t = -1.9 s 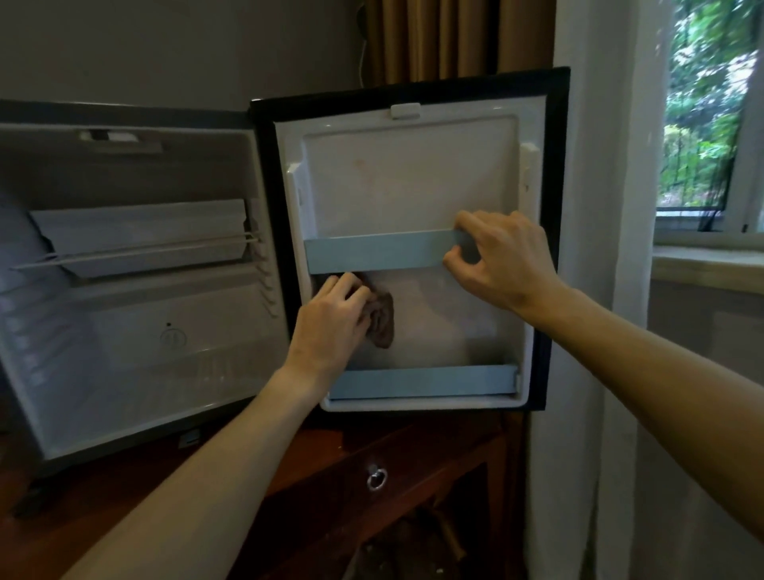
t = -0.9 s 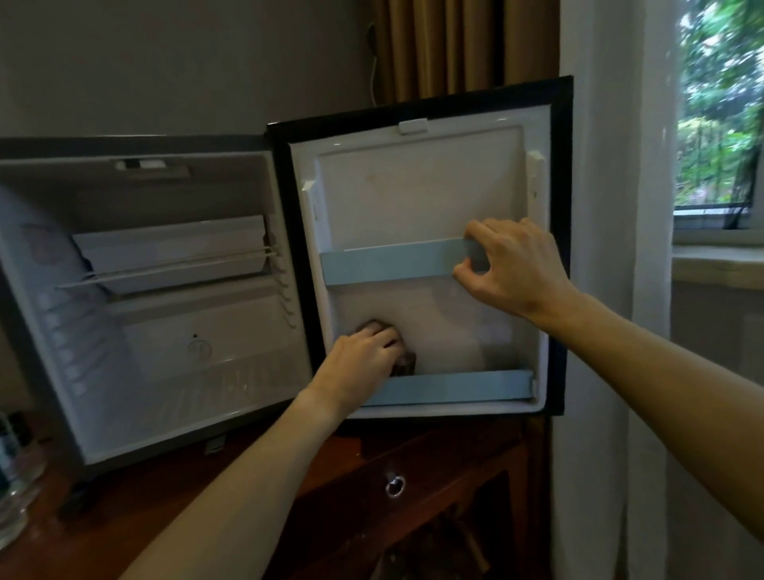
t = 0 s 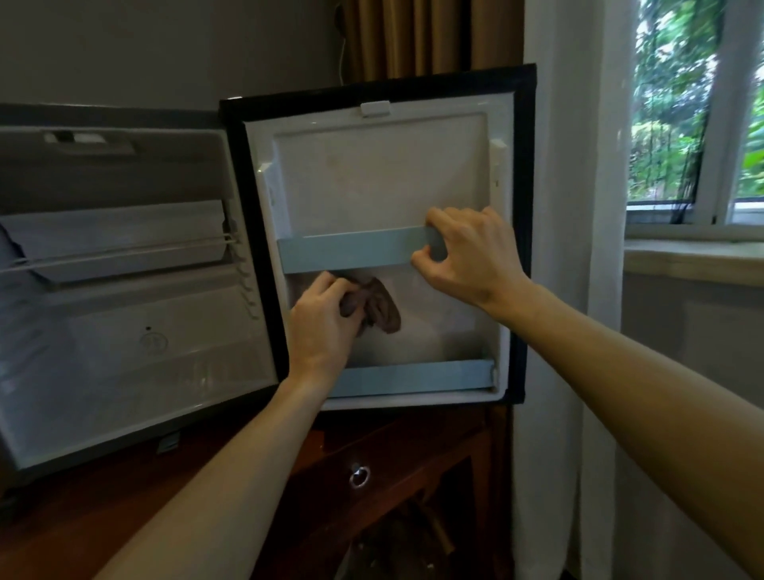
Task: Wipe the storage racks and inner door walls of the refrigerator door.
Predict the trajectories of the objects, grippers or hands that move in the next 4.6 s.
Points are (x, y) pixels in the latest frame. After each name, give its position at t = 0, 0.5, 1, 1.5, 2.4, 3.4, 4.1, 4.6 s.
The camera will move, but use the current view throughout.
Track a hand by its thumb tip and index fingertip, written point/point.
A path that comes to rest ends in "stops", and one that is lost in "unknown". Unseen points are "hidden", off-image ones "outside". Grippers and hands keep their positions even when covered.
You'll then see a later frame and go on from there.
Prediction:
brown cleaning cloth: (374, 304) (388, 323) (375, 332) (387, 339) (360, 330) (389, 333) (394, 340) (407, 326)
left hand: (360, 301)/(356, 291) (379, 321)/(374, 309) (368, 355)/(380, 347) (384, 345)/(386, 345) (347, 328)/(352, 319) (377, 329)/(381, 322) (382, 352)/(396, 346) (400, 326)/(405, 323)

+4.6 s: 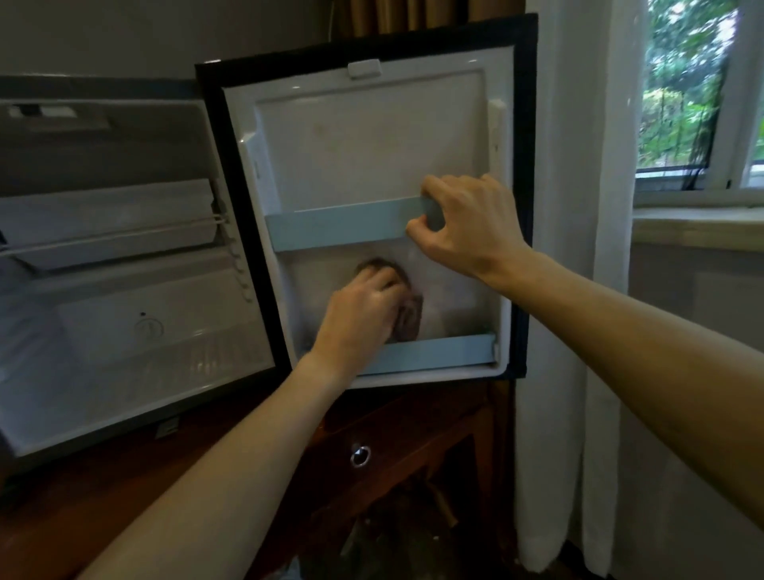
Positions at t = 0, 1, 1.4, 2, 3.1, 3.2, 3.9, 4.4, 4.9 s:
brown cleaning cloth: (405, 304) (418, 286) (431, 319) (456, 325) (471, 314) (472, 319) (471, 315) (483, 316) (481, 314)
left hand: (397, 304)/(403, 301) (407, 276)/(410, 264) (421, 334)/(431, 330) (442, 328)/(445, 324) (449, 317)/(458, 308) (452, 331)/(462, 321) (450, 306)/(448, 296) (468, 325)/(478, 317) (466, 326)/(477, 315)

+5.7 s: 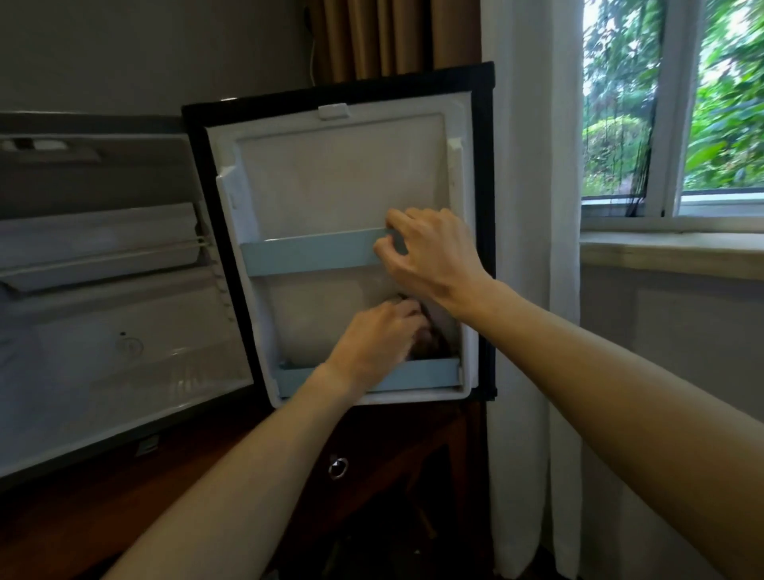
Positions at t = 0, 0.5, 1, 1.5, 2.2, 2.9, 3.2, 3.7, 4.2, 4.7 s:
brown cleaning cloth: (427, 336) (348, 346) (323, 335) (317, 316) (370, 332) (448, 327) (451, 322) (340, 329) (317, 324) (328, 319)
left hand: (419, 332)/(422, 332) (331, 357)/(338, 347) (303, 335)/(311, 328) (298, 313)/(301, 305) (363, 332)/(365, 329) (425, 346)/(441, 327) (433, 344)/(444, 329) (325, 331)/(334, 319) (300, 328)/(305, 316) (314, 309)/(315, 307)

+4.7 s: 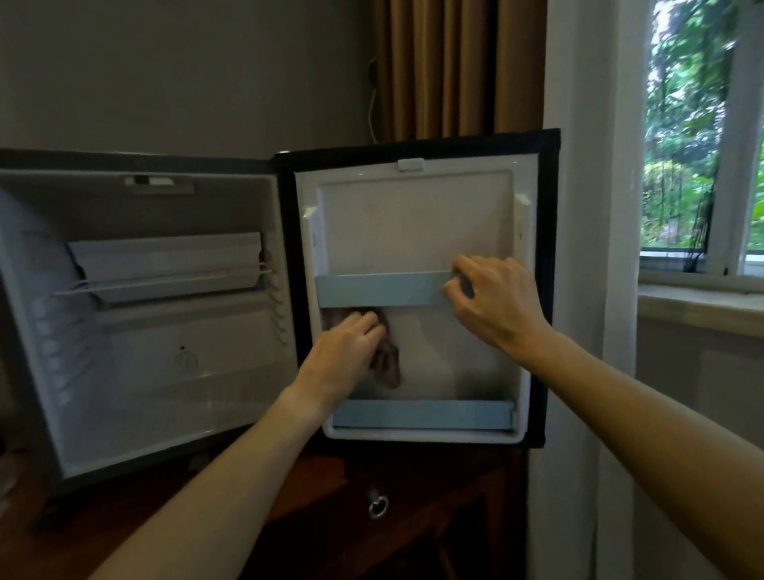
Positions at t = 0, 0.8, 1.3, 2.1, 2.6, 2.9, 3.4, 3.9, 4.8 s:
brown cleaning cloth: (384, 355) (446, 366) (466, 368) (364, 359) (362, 211) (372, 236) (371, 222) (375, 246) (384, 235)
left hand: (372, 344)/(373, 342) (451, 388)/(452, 388) (463, 376)/(463, 374) (348, 351)/(357, 341) (343, 193)/(356, 181) (356, 231)/(360, 211) (357, 210)/(365, 194) (367, 230)/(378, 223) (368, 227)/(379, 217)

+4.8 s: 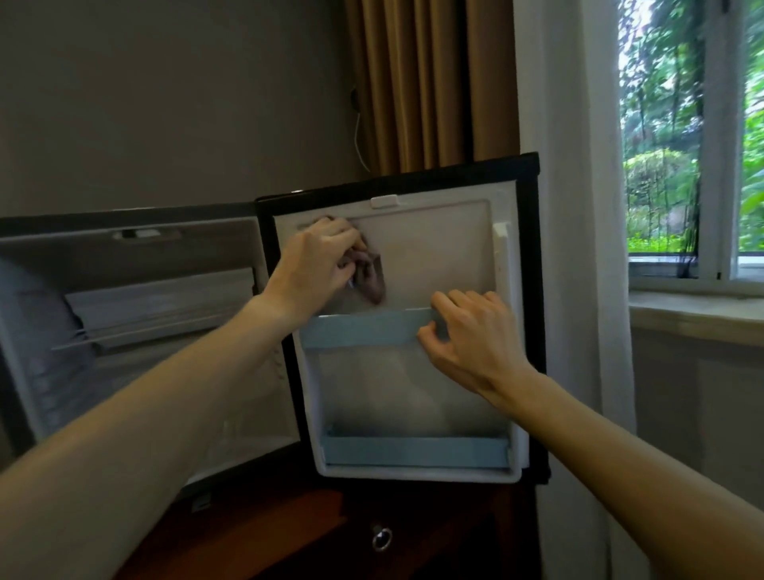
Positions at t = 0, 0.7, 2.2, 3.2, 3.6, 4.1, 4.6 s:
brown cleaning cloth: (365, 270) (381, 286) (406, 266) (360, 293) (344, 264) (352, 252) (385, 291)
left hand: (350, 264)/(360, 253) (369, 285)/(383, 277) (392, 254)/(403, 242) (348, 300)/(361, 294) (324, 254)/(334, 244) (332, 242)/(342, 232) (375, 285)/(385, 277)

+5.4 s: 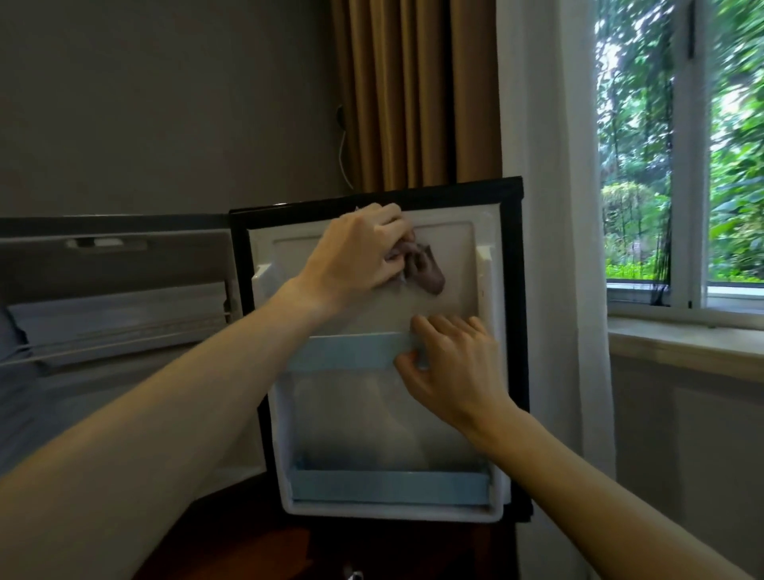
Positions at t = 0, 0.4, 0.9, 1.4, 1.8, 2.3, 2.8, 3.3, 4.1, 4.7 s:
brown cleaning cloth: (420, 265) (417, 302) (428, 301) (431, 299) (441, 265) (401, 276) (352, 312) (323, 311) (368, 308) (420, 303)
left hand: (399, 249)/(404, 235) (410, 295)/(419, 282) (424, 306)/(433, 296) (421, 303)/(428, 292) (422, 249)/(426, 239) (383, 270)/(386, 256) (338, 310)/(344, 300) (309, 315)/(315, 307) (355, 305)/(365, 295) (409, 309)/(419, 297)

